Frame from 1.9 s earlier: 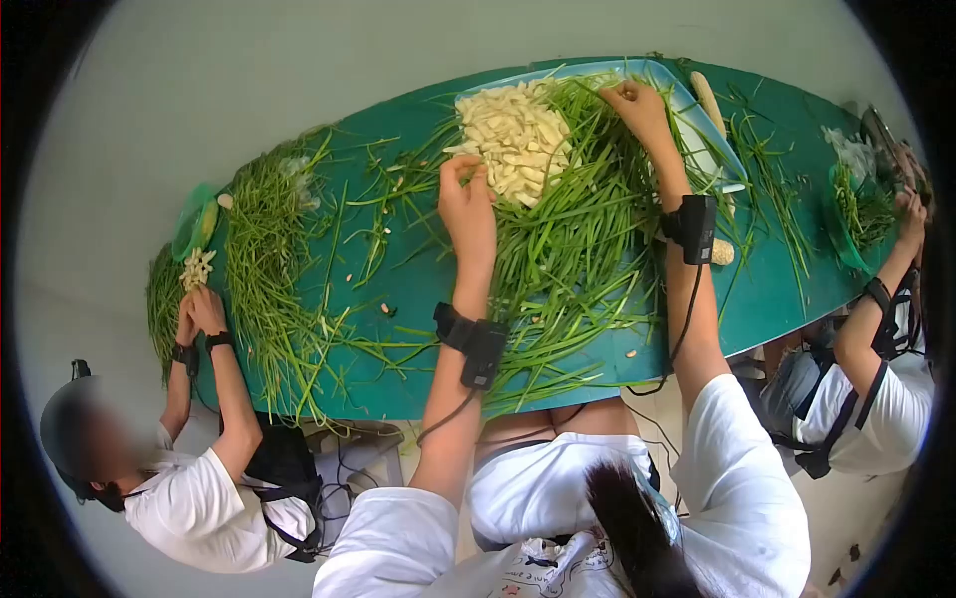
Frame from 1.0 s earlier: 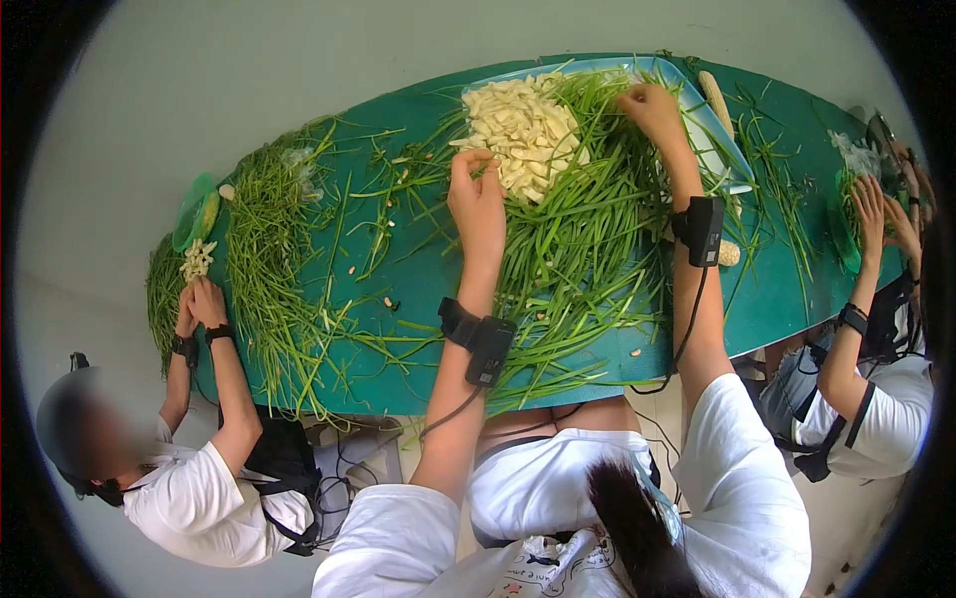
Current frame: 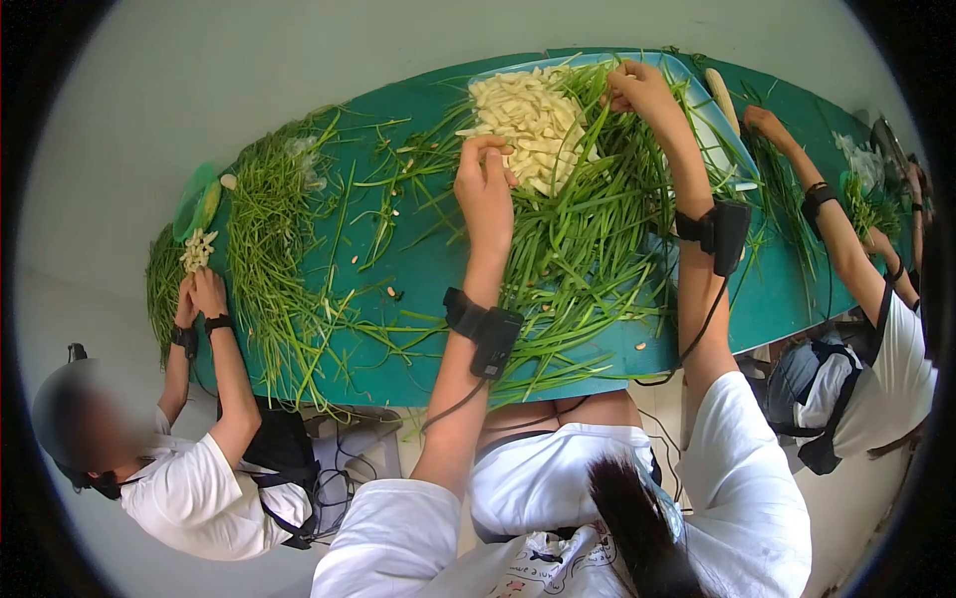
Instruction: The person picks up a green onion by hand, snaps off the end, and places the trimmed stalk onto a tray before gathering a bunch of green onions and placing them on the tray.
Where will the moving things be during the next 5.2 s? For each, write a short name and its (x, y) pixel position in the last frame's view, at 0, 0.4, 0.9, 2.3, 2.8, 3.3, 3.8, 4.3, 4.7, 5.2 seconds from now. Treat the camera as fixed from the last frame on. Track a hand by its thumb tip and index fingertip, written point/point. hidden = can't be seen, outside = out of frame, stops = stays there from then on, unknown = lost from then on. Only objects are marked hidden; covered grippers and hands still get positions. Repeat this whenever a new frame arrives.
long green onion: hidden (593, 146) (619, 132) (707, 199) (704, 182) (553, 164) (541, 216) (539, 220) (541, 219) (541, 210)
left hand: (499, 151)/(502, 143) (501, 151)/(506, 133) (516, 150)/(499, 129) (545, 158)/(530, 139) (551, 160)/(533, 143) (536, 156)/(533, 144) (550, 157)/(559, 162) (556, 160)/(560, 160) (558, 160)/(562, 164) (556, 161)/(561, 172)
right hand: (605, 74)/(611, 88) (596, 80)/(580, 60) (678, 22)/(663, 8) (740, 64)/(689, 3) (736, 42)/outside (603, 89)/(599, 98) (558, 132)/(572, 139) (569, 88)/(572, 113) (584, 109)/(580, 108) (581, 94)/(581, 99)

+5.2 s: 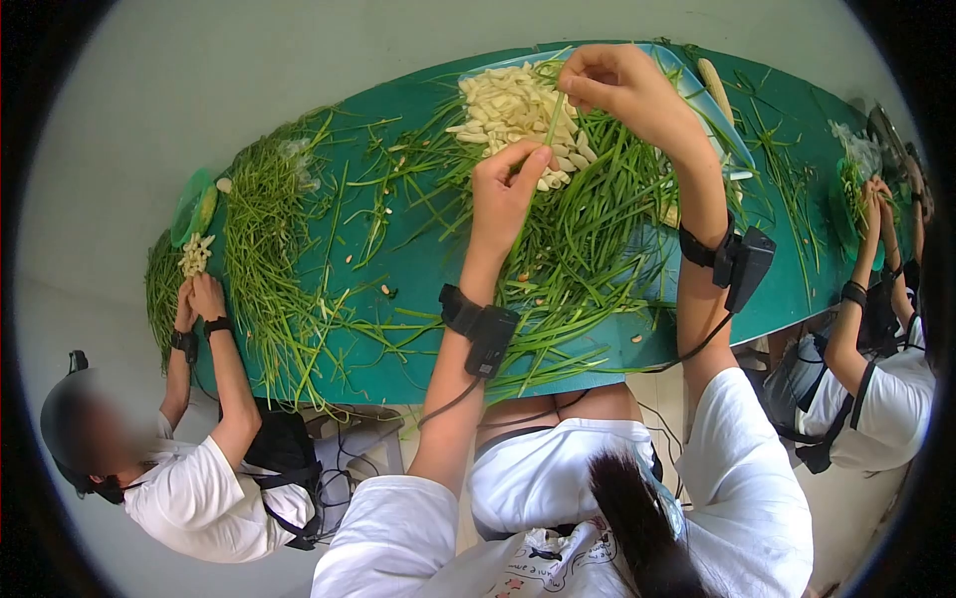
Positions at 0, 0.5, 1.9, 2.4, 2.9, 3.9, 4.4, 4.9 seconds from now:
long green onion: (530, 202) (557, 161) (534, 196) (581, 119) (566, 117) (598, 89) (721, 38) (712, 47)
left hand: (544, 153)/(550, 164) (553, 156)/(560, 174) (540, 149)/(552, 174) (551, 157)/(555, 180) (546, 151)/(551, 176) (555, 157)/(554, 183) (534, 144)/(532, 181) (520, 137)/(524, 178)
right hand: (566, 84)/(567, 90) (616, 33)/(609, 42) (556, 95)/(561, 106) (658, 9)/(646, 21) (576, 67)/(569, 78) (624, 15)/(618, 43) (773, 24)/(756, 27) (771, 22)/(754, 27)

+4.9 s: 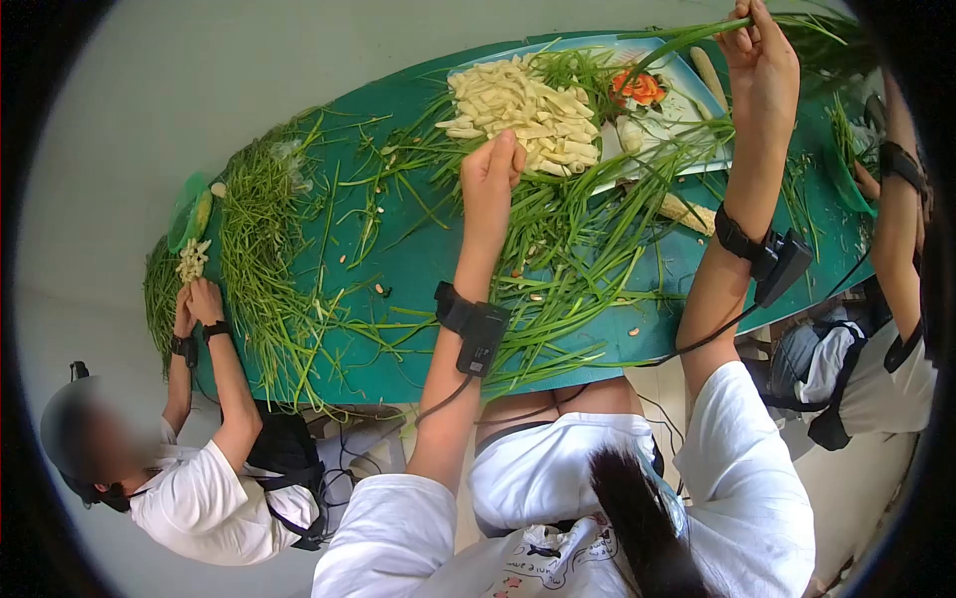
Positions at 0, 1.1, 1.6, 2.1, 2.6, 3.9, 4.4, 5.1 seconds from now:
long green onion: (702, 33) (693, 56) (699, 68) (693, 67) (679, 80) hidden hidden hidden
left hand: (507, 132)/(512, 173) (523, 143)/(511, 180) (521, 149)/(513, 158) (520, 142)/(514, 150) (537, 147)/(535, 139) (532, 140)/(539, 144) (541, 148)/(542, 154) (519, 136)/(535, 147)
right hand: (762, 6)/(745, 12) (749, 1)/(734, 15) outside/(732, 16) outside/(724, 17) (695, 29)/(688, 48) (655, 98)/(648, 82) (683, 112)/(680, 112) (656, 113)/(660, 116)

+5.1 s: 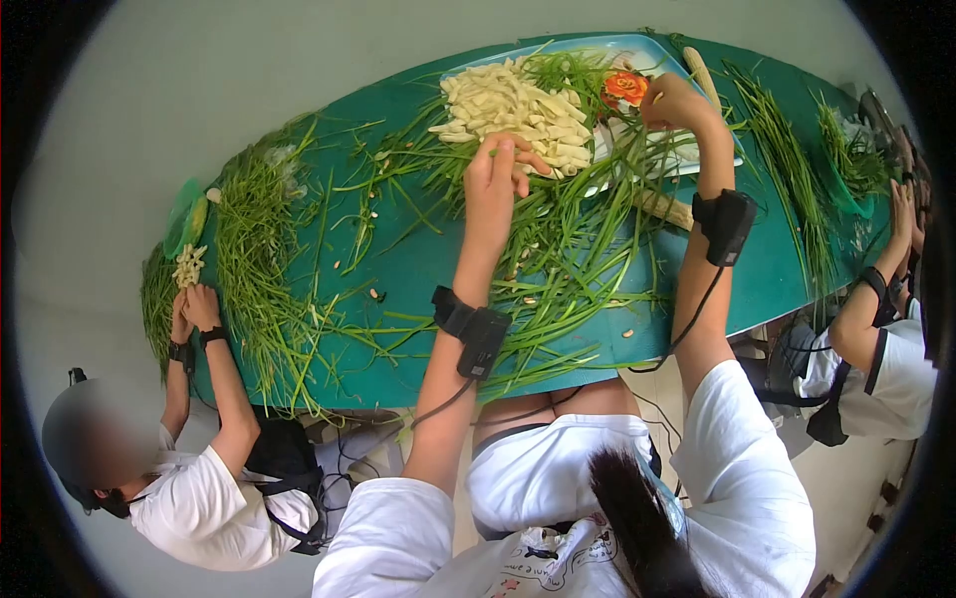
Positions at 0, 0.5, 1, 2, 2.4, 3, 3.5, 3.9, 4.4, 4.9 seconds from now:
long green onion: (633, 157) (618, 139) (590, 160) (677, 270) (706, 269) (782, 231) (787, 194) (745, 199) (723, 221) (755, 223)
left hand: (510, 139)/(526, 149) (513, 142)/(528, 150) (528, 156)/(532, 163) (535, 170)/(532, 165) (531, 168)/(532, 164) (534, 167)/(523, 186) (483, 173)/(489, 203) (402, 215)/(423, 224) (411, 210)/(423, 213) (408, 211)/(425, 223)
right hand: (647, 113)/(651, 117) (647, 20)/(641, 20) (605, 30)/(601, 37) (777, 292)/(778, 268) (799, 260)/(798, 242) (835, 188)/(836, 190) (836, 166)/(826, 153) (794, 155)/(782, 143) (774, 152)/(759, 141) (804, 129)/(788, 117)

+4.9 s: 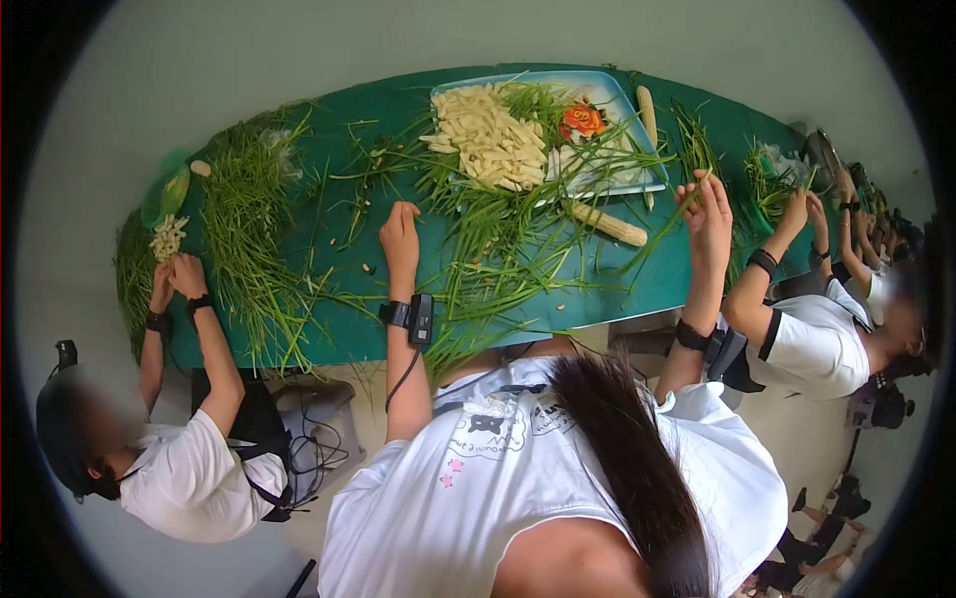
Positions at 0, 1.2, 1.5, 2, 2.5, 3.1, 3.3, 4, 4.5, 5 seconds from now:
long green onion: (657, 239) (621, 247) (630, 246) (679, 227) (657, 183) (655, 166) (613, 161) (601, 94) (577, 116) (562, 127)
left hand: (406, 205)/(416, 216) (415, 205)/(421, 216) (417, 207)/(421, 217) (425, 208)/(419, 233) (440, 216)/(432, 242) (442, 214)/(432, 236) (436, 212)/(430, 226) (586, 113)/(580, 116) (580, 127)/(564, 134) (571, 116)/(556, 137)
right hand: (705, 181)/(697, 171) (685, 153)/(677, 192) (684, 142)/(686, 169) (735, 152)/(741, 158) (699, 97)/(709, 103) (694, 84)/(697, 79) (660, 97)/(657, 85) (610, 72)/(614, 46) (598, 71)/(597, 71) (577, 79)/(579, 78)

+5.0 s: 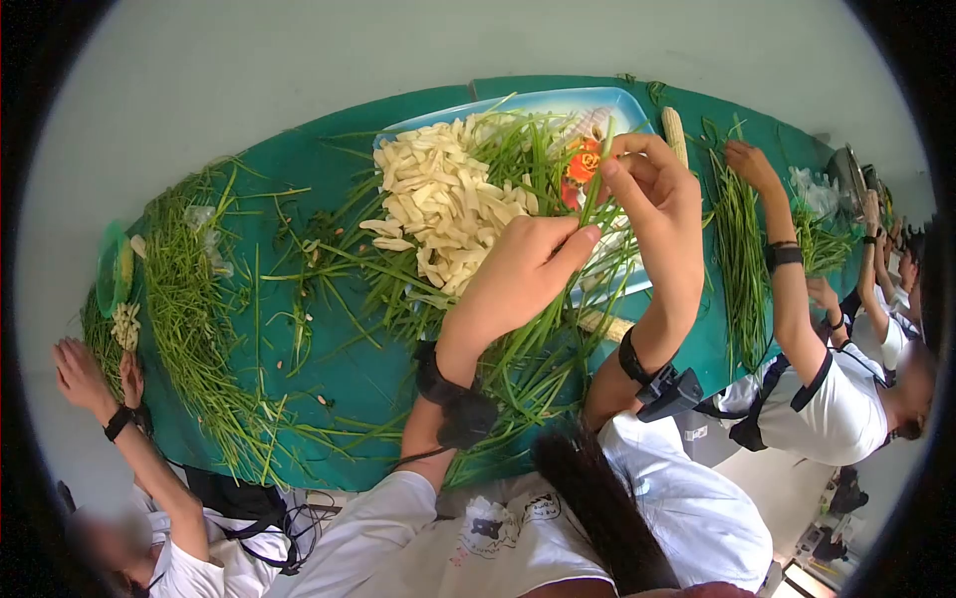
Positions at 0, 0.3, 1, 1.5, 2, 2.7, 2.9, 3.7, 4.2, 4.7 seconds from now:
long green onion: (574, 257) (575, 261) (564, 276) (552, 271) (569, 278) (625, 229) hidden hidden hidden hidden
left hand: (590, 231)/(561, 262) (596, 236)/(561, 271) (593, 221)/(551, 270) (588, 219)/(567, 250) (600, 238)/(572, 262) (543, 217)/(548, 214) (545, 215)/(550, 215) (538, 214)/(539, 214) stops
right hand: (607, 164)/(609, 156) (630, 151)/(624, 173) (628, 163)/(612, 180) (660, 155)/(641, 148) (597, 190)/(605, 213) (637, 170)/(644, 166) (577, 156)/(575, 141) (548, 158)/(554, 151) (562, 153)/(565, 141) (560, 149)/(561, 147)

